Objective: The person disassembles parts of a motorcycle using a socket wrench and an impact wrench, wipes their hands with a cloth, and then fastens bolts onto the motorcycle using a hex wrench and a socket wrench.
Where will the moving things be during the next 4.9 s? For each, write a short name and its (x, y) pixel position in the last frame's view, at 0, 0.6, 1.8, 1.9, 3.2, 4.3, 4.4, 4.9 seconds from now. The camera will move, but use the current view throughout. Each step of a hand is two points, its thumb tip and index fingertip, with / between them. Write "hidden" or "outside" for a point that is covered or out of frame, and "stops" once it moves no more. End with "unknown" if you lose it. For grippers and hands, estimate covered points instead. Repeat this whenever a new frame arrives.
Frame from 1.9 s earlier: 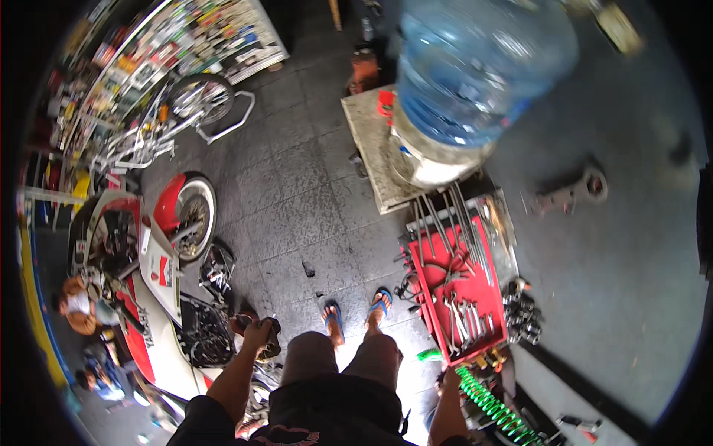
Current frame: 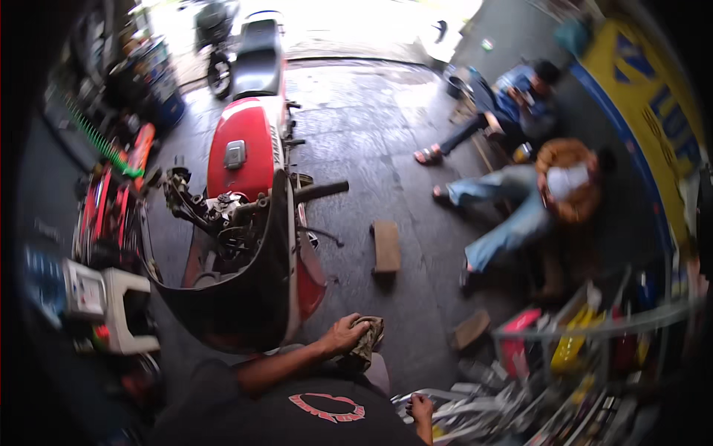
dirty cloth rag: (365, 340) (389, 166) (323, 192) (323, 192) (303, 262) (380, 312) (380, 313) (368, 308)
metal tray of tools: (293, 256) (293, 256) (293, 256) (293, 256) (283, 250) (340, 277) stops
left hand: (370, 326)/(370, 323) (393, 181)/(379, 178) (326, 240)/(328, 250) (327, 241)/(328, 251) (306, 255)/(306, 269) (374, 309)/(383, 315) (375, 312)/(384, 314) (364, 308)/(374, 319)
right hand: (414, 394)/(411, 396) (390, 151)/(383, 154) (321, 193)/(322, 192) (322, 193)/(322, 192) (308, 175)/(312, 174) (304, 176)/(303, 176) (306, 178)/(305, 177) (314, 184)/(312, 184)

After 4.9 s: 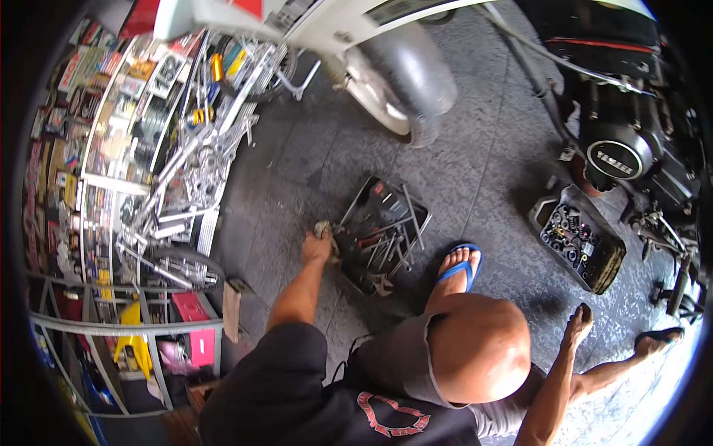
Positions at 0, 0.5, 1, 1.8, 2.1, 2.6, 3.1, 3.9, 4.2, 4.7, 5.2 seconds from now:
dirty cloth rag: (325, 236) (315, 222) (334, 206) stops
slim silver wrench: hidden hidden hidden hidden hidden (559, 225) (609, 228) (616, 227) (627, 236) (626, 229) (613, 226)
left hand: (326, 230)/(309, 232) (310, 214)/(294, 214) (373, 263)/(372, 261) (374, 266)/(368, 264) (364, 272)/(361, 268) (554, 253)/(550, 255) (628, 206)/(624, 211) (630, 212)/(628, 220) (636, 211)/(633, 223) (632, 209)/(627, 221) (630, 210)/(627, 219)
right hand: (581, 308)/(582, 305) (591, 323)/(590, 321) (593, 322)/(592, 319) (549, 316)/(550, 316) (536, 319)/(537, 317) (545, 266)/(556, 253) (595, 249)/(599, 243) (618, 239)/(604, 248) (620, 253)/(615, 257) (630, 250)/(621, 254) (605, 234)/(602, 236)

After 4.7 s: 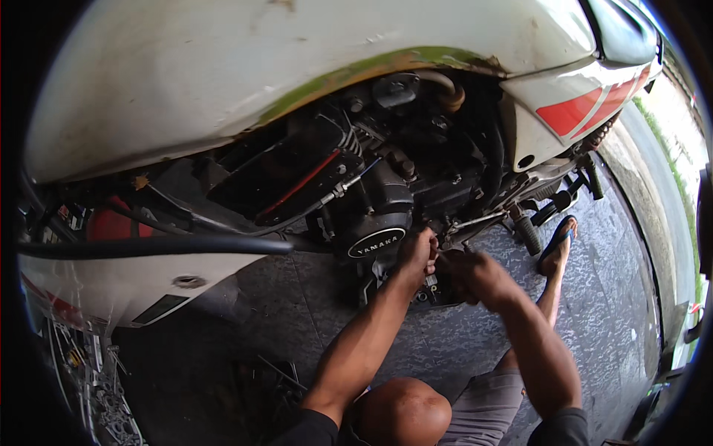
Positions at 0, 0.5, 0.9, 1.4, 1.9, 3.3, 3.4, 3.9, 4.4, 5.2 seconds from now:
slim silver wrench: (439, 254) (431, 257) (436, 259) (446, 229) (432, 264) (439, 239) (439, 243) (439, 244) (438, 267) (422, 254)
right hand: (452, 269)/(447, 277) (430, 265)/(430, 269) (437, 267)/(432, 273) (460, 213)/(460, 206) (437, 284)/(437, 283) (464, 233)/(462, 232) (478, 258)/(473, 257) (494, 319)/(483, 321) (454, 286)/(446, 284) (427, 254)/(410, 252)

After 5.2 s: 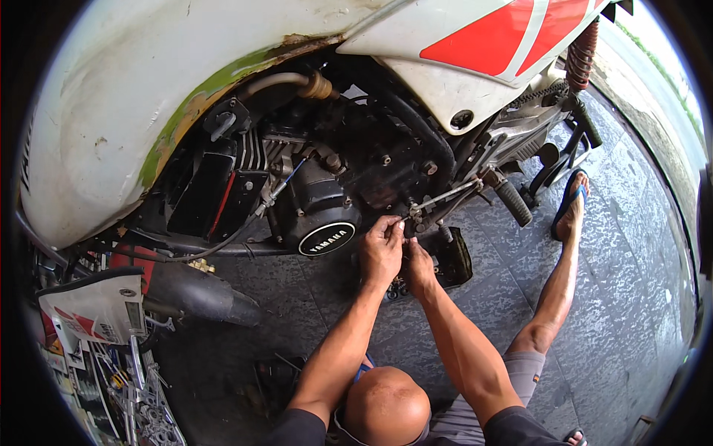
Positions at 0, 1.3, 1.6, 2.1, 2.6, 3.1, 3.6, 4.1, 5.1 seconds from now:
slim silver wrench: (404, 240) (371, 254) (370, 247) (366, 245) (364, 244) (366, 246) stops
left hand: (400, 223)/(401, 223) (358, 268)/(358, 263) (353, 266)/(350, 258) (346, 264)/(345, 254) (348, 255)/(348, 252) (342, 248)/(353, 259) (345, 254)/(350, 273) (358, 267)/(349, 256) (352, 256)/(344, 260)
right hand: (414, 237)/(398, 238) (395, 222)/(385, 227) (394, 222)/(383, 226) (398, 221)/(385, 220) (399, 219)/(387, 220) (399, 219)/(388, 222) stops

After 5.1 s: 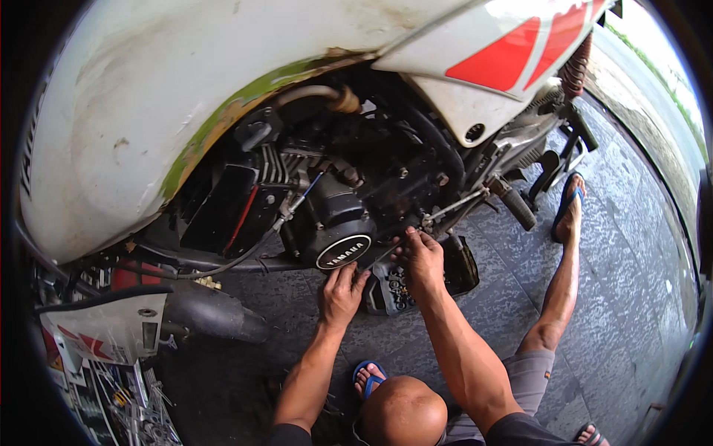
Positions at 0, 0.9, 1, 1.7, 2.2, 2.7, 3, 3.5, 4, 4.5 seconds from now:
left hand: (362, 269)/(353, 273) (354, 270)/(349, 263) (357, 273)/(351, 265) (351, 264)/(357, 273) (355, 266)/(360, 283) (364, 273)/(357, 273) (356, 268)/(365, 289) (354, 270)/(353, 272) (350, 271)/(356, 275) (340, 267)/(359, 274)

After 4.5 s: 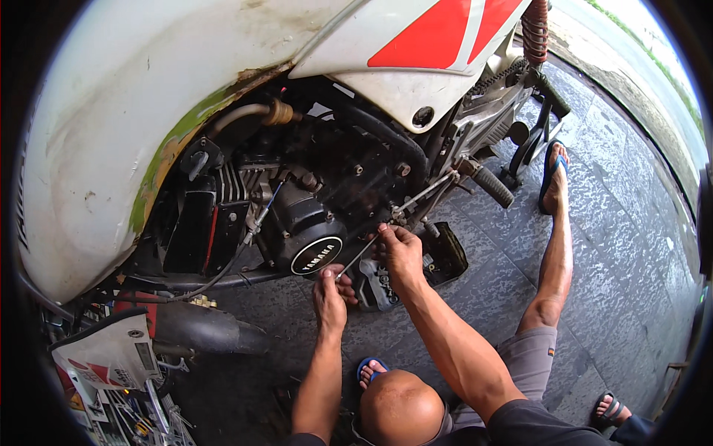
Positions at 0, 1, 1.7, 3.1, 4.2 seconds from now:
slim silver wrench: (358, 255) (364, 249) (312, 339) hidden hidden
left hand: (326, 269)/(346, 273) (346, 266)/(354, 272) (305, 354)/(316, 361) (393, 218)/(388, 209) (386, 307)/(382, 303)
right hand: (383, 222)/(378, 228) (394, 218)/(386, 220) (387, 216)/(388, 224) (423, 221)/(422, 220) (444, 278)/(445, 273)

